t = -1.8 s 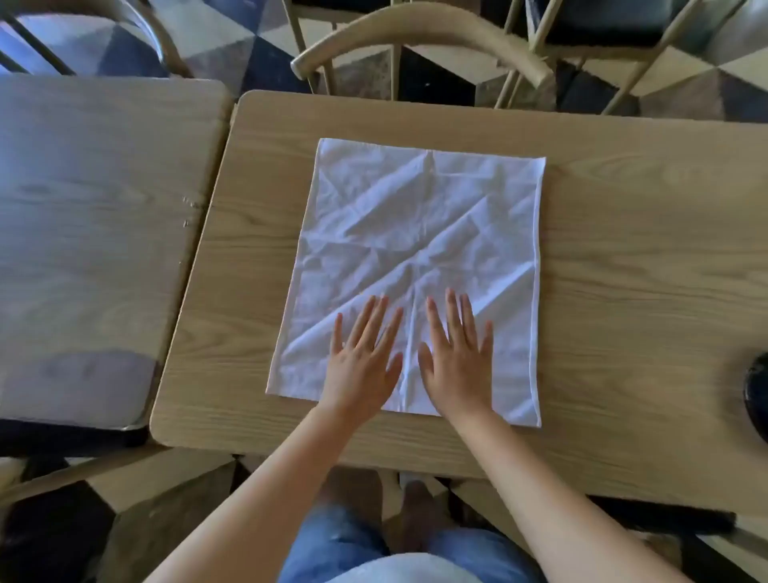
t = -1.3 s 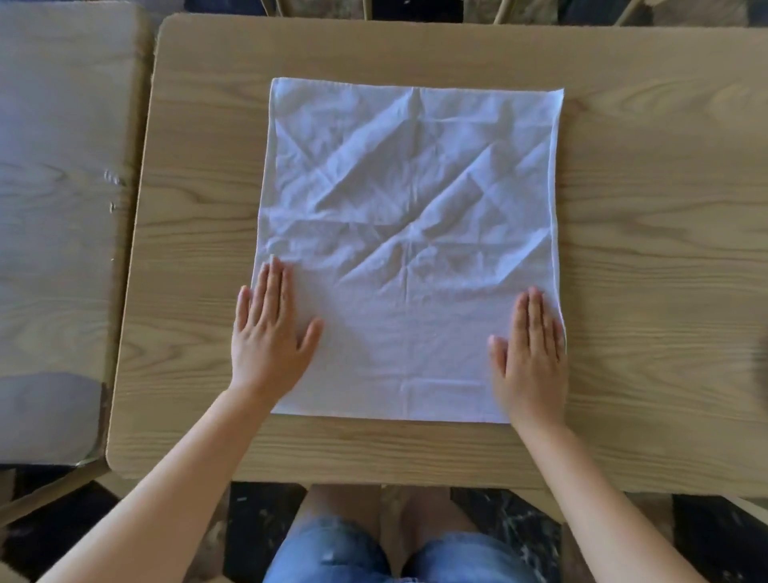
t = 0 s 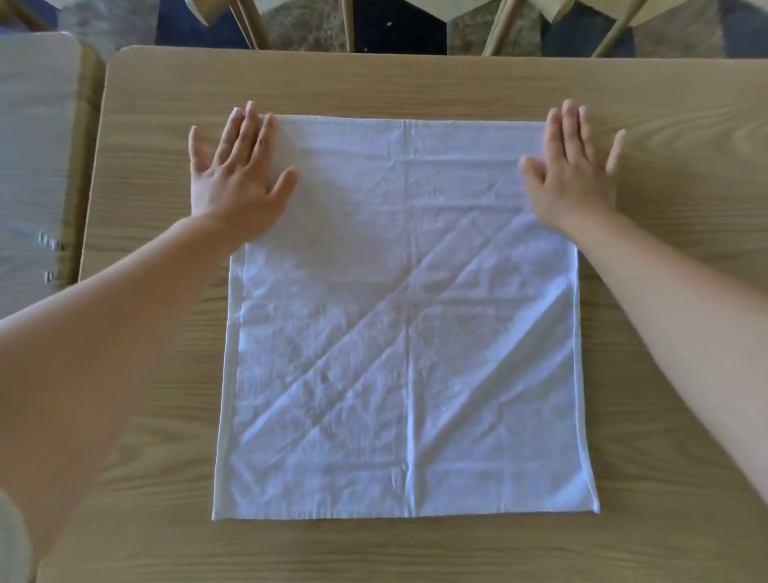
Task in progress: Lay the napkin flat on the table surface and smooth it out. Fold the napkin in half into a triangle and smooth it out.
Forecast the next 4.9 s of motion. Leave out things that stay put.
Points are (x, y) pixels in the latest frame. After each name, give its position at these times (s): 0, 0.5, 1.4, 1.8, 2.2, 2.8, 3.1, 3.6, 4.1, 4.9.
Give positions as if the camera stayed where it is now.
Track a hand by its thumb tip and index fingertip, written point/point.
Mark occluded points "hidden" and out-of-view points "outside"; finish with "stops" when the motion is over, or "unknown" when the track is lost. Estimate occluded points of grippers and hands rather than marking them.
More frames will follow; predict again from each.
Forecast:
white cloth napkin: (406, 307) (406, 307) (416, 349) (380, 325) (366, 296) (370, 299) (360, 307) (366, 296) (361, 282) (372, 297)
left hand: (291, 164)/(265, 110) (476, 409)/(464, 345) (486, 465)/(481, 447) (313, 356)/(313, 351) (251, 277)/(253, 282) (245, 257)/(235, 254) (294, 236)/(289, 184) (318, 247)/(295, 190) (388, 345)/(387, 300) (392, 228)/(370, 163)
right hand: (526, 155)/(557, 110) (550, 499)/(518, 425) (553, 438)/(544, 423) (359, 273)/(359, 281) (274, 210)/(282, 207) (284, 196)/(285, 184) (325, 226)/(319, 177) (500, 234)/(533, 188) (417, 277)/(423, 226) (435, 225)/(452, 167)

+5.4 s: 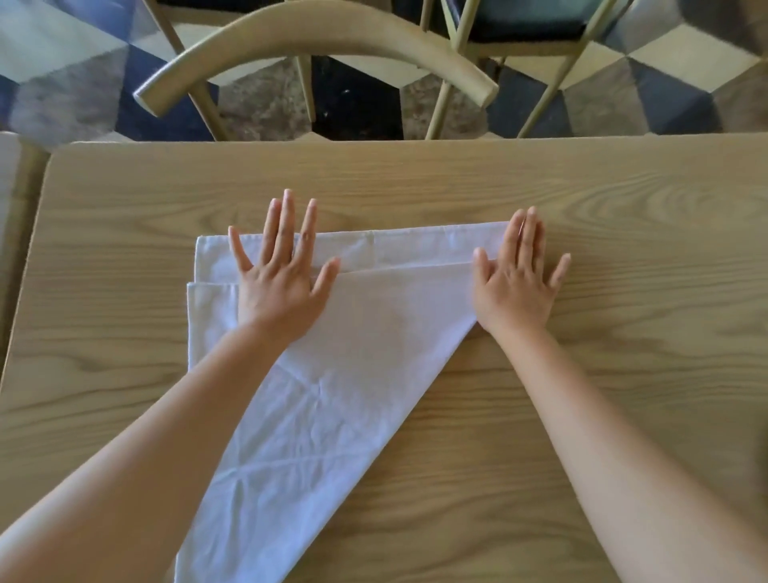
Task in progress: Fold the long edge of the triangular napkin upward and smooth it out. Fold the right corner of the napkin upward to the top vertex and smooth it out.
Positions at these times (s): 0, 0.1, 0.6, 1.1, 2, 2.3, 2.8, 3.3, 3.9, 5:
white cloth napkin: (336, 355) (334, 351) (326, 356) (319, 377) (310, 376) (314, 371) (316, 387) (318, 382) (351, 446) (367, 571)
left hand: (332, 255)/(308, 199) (330, 254)/(309, 199) (298, 282)/(287, 223) (284, 281)/(284, 259) (416, 304)/(404, 252) (413, 313)/(420, 269) (297, 318)/(286, 264) (288, 275)/(221, 248) (392, 331)/(347, 265) (396, 425)/(370, 358)
right hand: (481, 251)/(522, 214) (484, 250)/(522, 213) (480, 265)/(477, 201) (500, 250)/(492, 256) (446, 261)/(443, 227) (438, 258)/(452, 214) (478, 280)/(507, 237) (514, 282)/(510, 269) (581, 496)/(603, 512) (582, 573)/(573, 562)

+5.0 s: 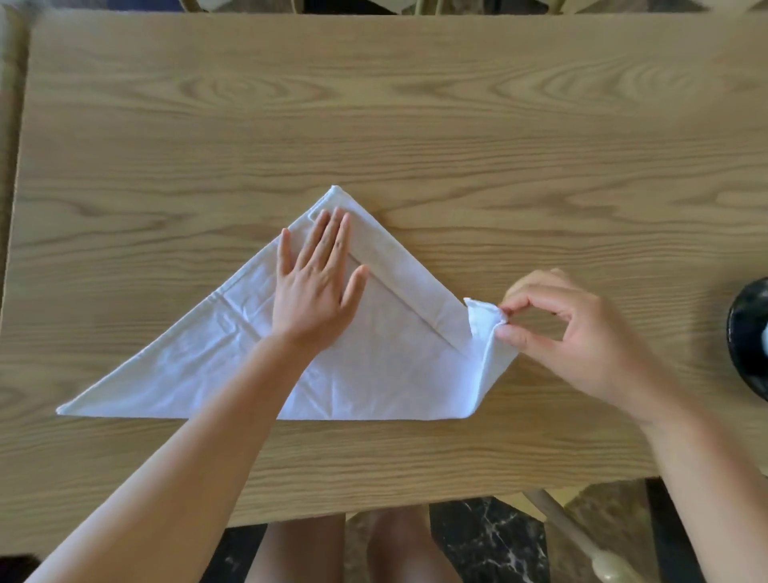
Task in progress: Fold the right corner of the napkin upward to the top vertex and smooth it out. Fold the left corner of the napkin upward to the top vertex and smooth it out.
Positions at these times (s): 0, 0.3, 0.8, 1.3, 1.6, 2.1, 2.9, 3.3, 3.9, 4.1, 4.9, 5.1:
white cloth napkin: (324, 337) (320, 330) (309, 331) (309, 329) (307, 331) (310, 330) (315, 325) (304, 324) (306, 325) (299, 325) (323, 300) (336, 298)
left hand: (362, 263)/(341, 212) (353, 258)/(325, 202) (353, 263)/(337, 217) (351, 263)/(340, 222) (355, 254)/(347, 213) (358, 251)/(354, 199) (343, 247)/(355, 201) (220, 349)/(177, 303) (110, 409)/(84, 391) (87, 402)/(76, 407) (221, 272)/(245, 259) (291, 283)/(288, 239)
right hand: (499, 331)/(495, 328) (386, 208)/(375, 210) (338, 202)/(337, 199) (353, 159)/(347, 155) (368, 269)/(380, 223) (390, 315)/(424, 269) (342, 349)/(351, 300) (322, 254)/(329, 204) (307, 257)/(319, 204) (299, 261)/(312, 202) (320, 209)/(318, 210) (328, 188)/(329, 187)

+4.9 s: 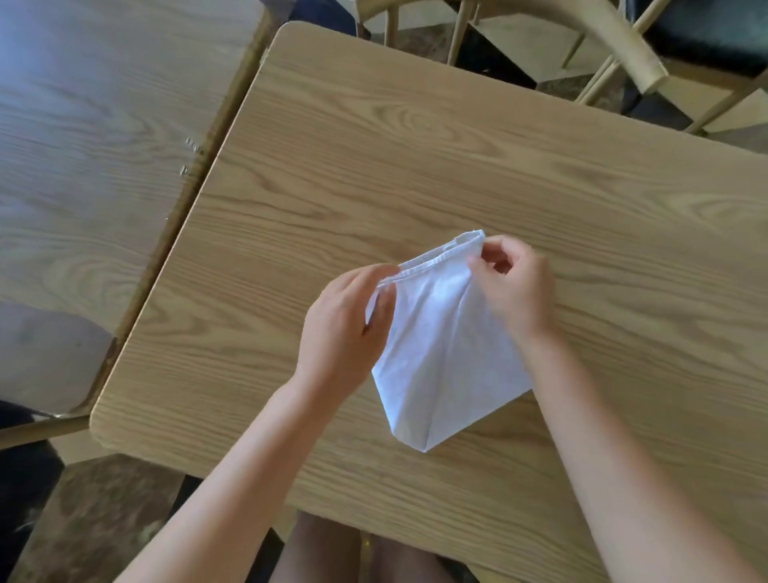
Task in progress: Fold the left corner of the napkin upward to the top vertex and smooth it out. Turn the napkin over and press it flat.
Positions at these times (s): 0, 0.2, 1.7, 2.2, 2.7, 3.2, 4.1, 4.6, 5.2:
white cloth napkin: (450, 337) (449, 335) (450, 336) (447, 339) (451, 337) (450, 341) (478, 325) (471, 333) (470, 370)
left hand: (387, 285)/(399, 276) (420, 308)/(428, 268) (404, 487)/(445, 438) (406, 312)/(399, 260) (403, 280)/(384, 244) (409, 277)/(412, 271) (392, 384)/(420, 360) (454, 423)/(472, 342) (438, 481)/(461, 401)
right hand: (469, 253)/(467, 254) (476, 236)/(477, 234) (455, 261)/(453, 216) (454, 264)/(454, 217) (502, 253)/(529, 212) (494, 295)/(507, 296) (524, 416)/(517, 385) (473, 370)/(489, 313) (474, 455)/(484, 386)

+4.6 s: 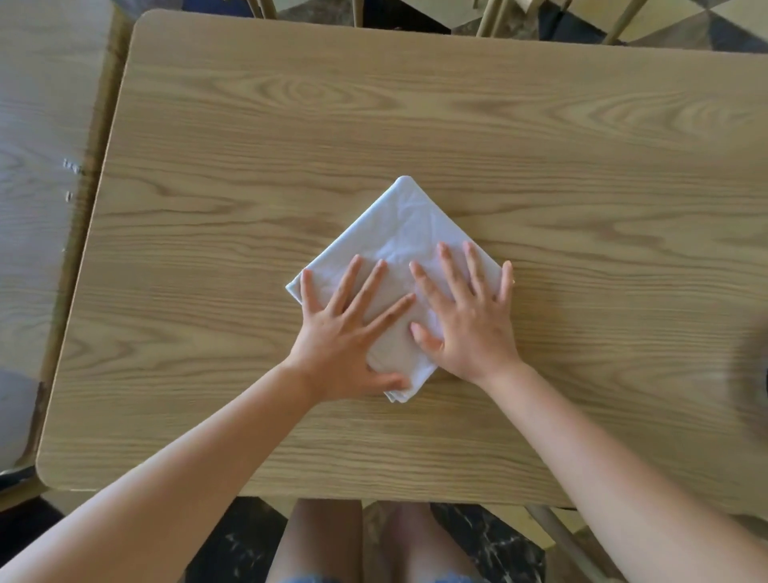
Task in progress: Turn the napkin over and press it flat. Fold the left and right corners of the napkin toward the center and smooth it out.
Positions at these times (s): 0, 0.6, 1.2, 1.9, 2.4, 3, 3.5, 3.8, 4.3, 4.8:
white cloth napkin: (402, 288) (404, 324) (404, 325) (410, 285) (409, 282) (406, 277) (399, 283) (397, 281) (413, 285) (422, 286)
left hand: (402, 378)/(406, 297) (394, 435)/(402, 356) (366, 382)/(379, 384) (366, 298)/(364, 295) (375, 238)/(375, 248) (387, 253)/(389, 209) (379, 298)/(371, 250) (344, 330)/(331, 277) (413, 277)/(426, 228) (428, 270)/(433, 222)
right hand: (412, 324)/(416, 265) (425, 403)/(420, 335) (446, 374)/(436, 388) (459, 303)/(456, 300) (450, 256)/(449, 256) (425, 255)/(422, 209) (405, 270)/(398, 227) (408, 269)/(402, 226) (453, 285)/(469, 244) (463, 310)/(493, 291)

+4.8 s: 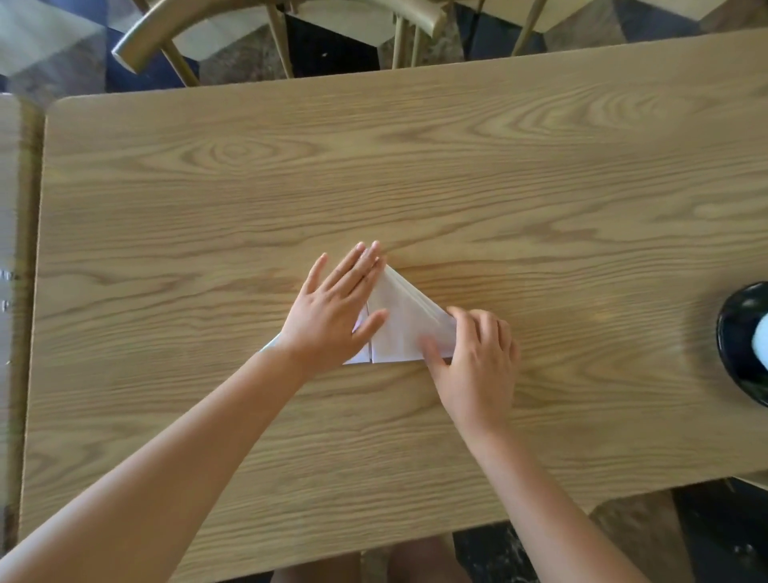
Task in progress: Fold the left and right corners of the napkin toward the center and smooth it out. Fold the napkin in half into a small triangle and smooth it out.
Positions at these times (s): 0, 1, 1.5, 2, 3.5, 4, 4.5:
white cloth napkin: (382, 322) (356, 325) (336, 320) (331, 325) (333, 332) (339, 332) (356, 335)
left hand: (383, 308)/(380, 258) (365, 230)/(368, 274) (346, 271)/(349, 271) (351, 267)/(346, 272) (305, 423)/(307, 367) (307, 304)/(311, 321) (347, 319)/(351, 303)
right hand: (426, 338)/(452, 312) (418, 331)/(418, 314) (300, 350)/(287, 348) (296, 383)/(285, 356) (351, 329)/(339, 273) (372, 344)/(371, 306) (381, 326)/(387, 307)

